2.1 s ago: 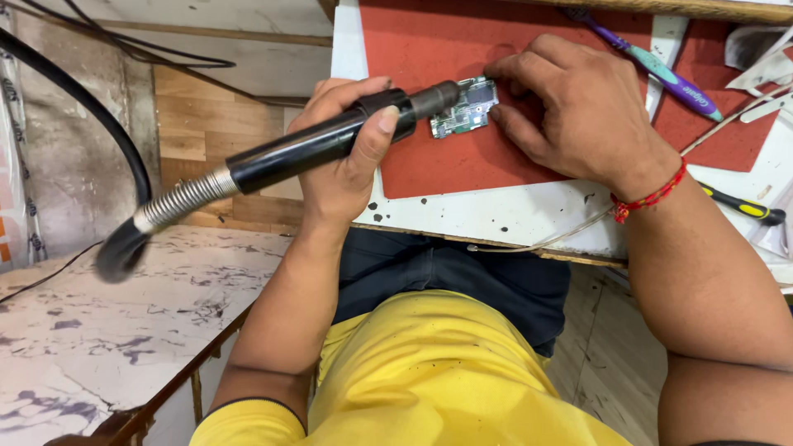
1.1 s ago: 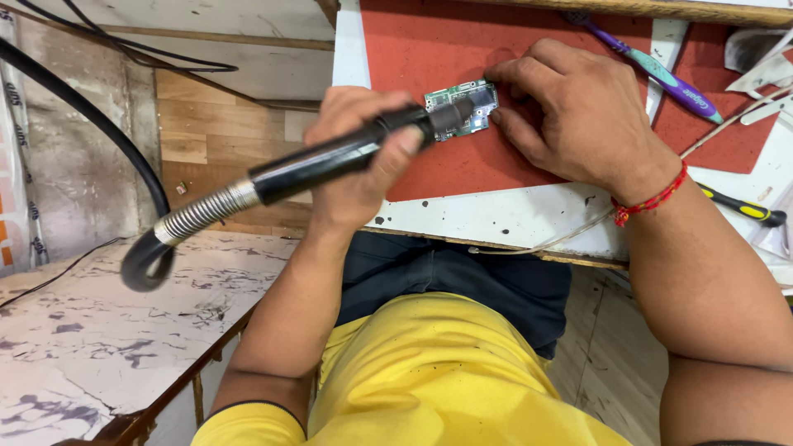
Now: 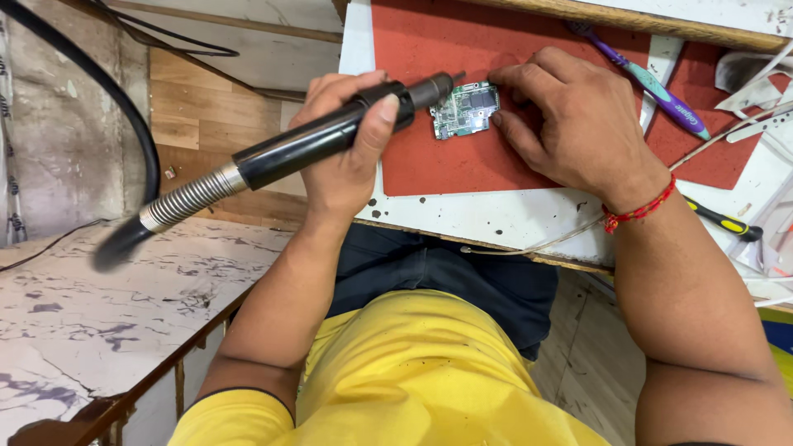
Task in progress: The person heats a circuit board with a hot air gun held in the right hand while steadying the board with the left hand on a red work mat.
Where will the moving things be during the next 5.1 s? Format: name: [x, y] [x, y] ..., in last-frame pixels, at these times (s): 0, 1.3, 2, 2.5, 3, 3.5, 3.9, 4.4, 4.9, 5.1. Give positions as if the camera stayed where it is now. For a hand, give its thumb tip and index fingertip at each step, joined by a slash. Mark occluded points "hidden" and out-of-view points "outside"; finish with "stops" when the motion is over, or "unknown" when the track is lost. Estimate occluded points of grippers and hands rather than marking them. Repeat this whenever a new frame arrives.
black hot air gun: [316, 140] [335, 142] [340, 166] [322, 176] [314, 160] [328, 154] [309, 149] [310, 153] [309, 147] [326, 165]
small green circuit board: [465, 110] [454, 128] [454, 128] [454, 128] [454, 128] [456, 118] stops
left hand: [407, 117]/[394, 91] [417, 108]/[399, 82] [418, 145]/[400, 120] [397, 147]/[385, 124] [393, 136]/[381, 112] [408, 133]/[394, 110] [391, 128]/[385, 111] [391, 129]/[383, 112] [383, 123]/[379, 105] [402, 137]/[392, 116]
right hand: [499, 116]/[496, 81] [485, 384]/[468, 329] [481, 345]/[484, 306] [508, 135]/[499, 110] [584, 85]/[599, 61] [489, 130]/[482, 88] [486, 131]/[480, 93] [484, 134]/[479, 97] [541, 307]/[532, 266] [560, 354]/[552, 312]

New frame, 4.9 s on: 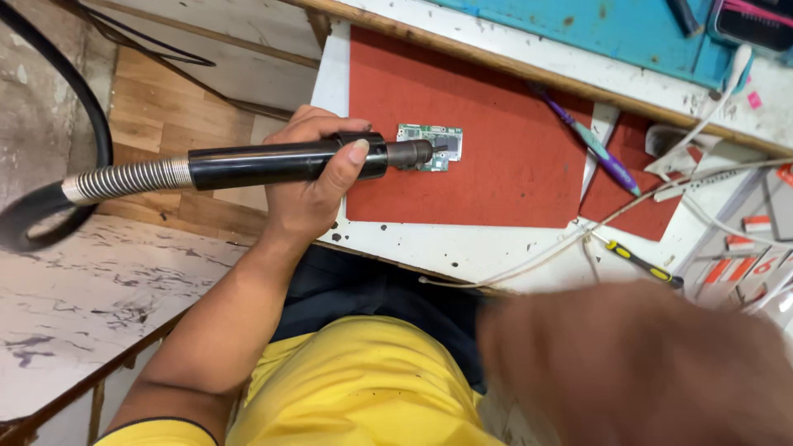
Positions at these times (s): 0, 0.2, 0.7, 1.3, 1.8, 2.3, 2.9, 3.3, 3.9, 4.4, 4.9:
black hot air gun: [285, 161] [301, 181] [315, 184] [361, 199] [339, 214] [330, 187] [334, 191] [320, 184] [318, 179] [311, 174] [318, 176]
small green circuit board: [431, 145] [431, 145] [431, 145] [431, 145] [457, 216] [466, 185] [461, 171] [452, 159] [453, 145] stops
left hand: [364, 147]/[361, 128] [381, 163]/[373, 141] [396, 174]/[389, 153] [434, 183]/[425, 159] [411, 204]/[402, 183] [409, 178]/[400, 154] [400, 171]/[388, 153] [398, 172]/[379, 148] [396, 172]/[376, 144] [395, 166]/[378, 141] [400, 165]/[382, 138]
right hand: [503, 345]/[498, 305] [518, 392]/[514, 351] [579, 418]/[570, 375] outside [478, 221]/[481, 187] [492, 203]/[484, 159] [495, 185]/[485, 147] [483, 172]/[478, 136] [481, 160]/[481, 125] stops

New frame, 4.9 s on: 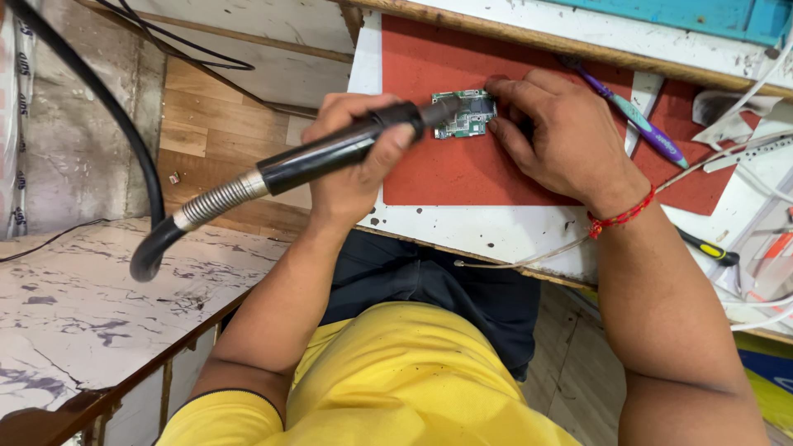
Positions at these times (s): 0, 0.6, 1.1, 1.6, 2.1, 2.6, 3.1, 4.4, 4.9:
black hot air gun: [335, 150] [334, 152] [334, 149] [333, 146] [338, 150] [352, 159] [340, 152] [338, 159] [352, 155]

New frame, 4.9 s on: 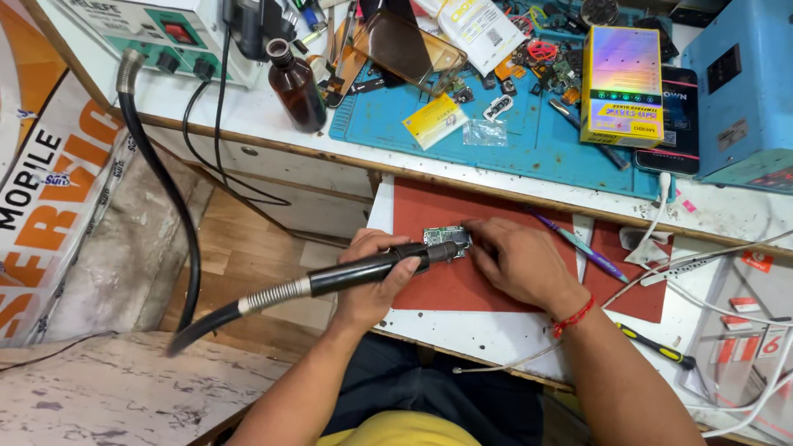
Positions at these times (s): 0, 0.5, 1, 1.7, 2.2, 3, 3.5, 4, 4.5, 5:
black hot air gun: [365, 269] [362, 276] [355, 273] [359, 273] [354, 265] [363, 274] [356, 266] [347, 268] [366, 274] [365, 276]
left hand: [407, 251]/[396, 237] [403, 250]/[388, 239] [404, 256]/[392, 243] [410, 262]/[396, 246] [407, 255]/[394, 242] [414, 261]/[400, 244] [412, 259]/[399, 243] [404, 256]/[391, 243] [414, 265]/[399, 245] [417, 264]/[403, 243]

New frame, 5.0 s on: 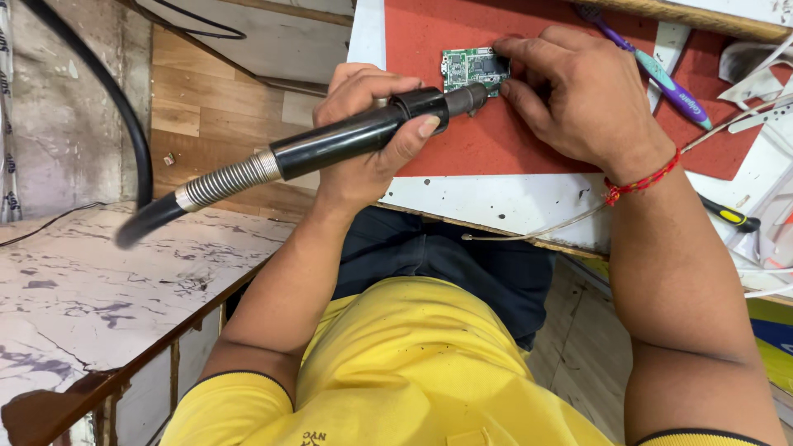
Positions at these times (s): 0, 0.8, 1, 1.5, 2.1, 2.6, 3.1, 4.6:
black hot air gun: [354, 135] [334, 108] [336, 109] [335, 105] [349, 117] [336, 114] [344, 128] [352, 134]
left hand: [430, 115]/[408, 84] [418, 97]/[391, 66] [417, 95]/[394, 71] [420, 94]/[396, 70] [421, 88]/[397, 66] [405, 86]/[389, 62] [421, 106]/[398, 78] [419, 113]/[399, 88]
right hand: [513, 88]/[506, 54] [518, 81]/[528, 76] [517, 81]/[531, 72] [513, 82]/[537, 87] [518, 81]/[537, 81] [516, 84]/[527, 77] [506, 89]/[500, 53] [509, 95]/[503, 58]

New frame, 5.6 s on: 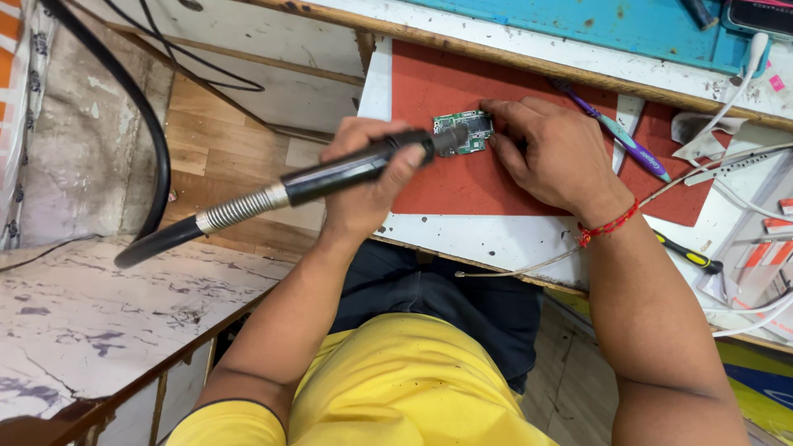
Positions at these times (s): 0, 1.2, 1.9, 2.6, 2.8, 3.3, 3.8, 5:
black hot air gun: [354, 168] [338, 160] [344, 160] [343, 160] [343, 163] [331, 165] [341, 165] [348, 160]
left hand: [421, 155]/[403, 135] [407, 144]/[391, 128] [415, 148]/[394, 128] [409, 151]/[399, 138] [411, 151]/[397, 138] [401, 148]/[388, 132] [408, 151]/[396, 132] [415, 144]/[397, 123]

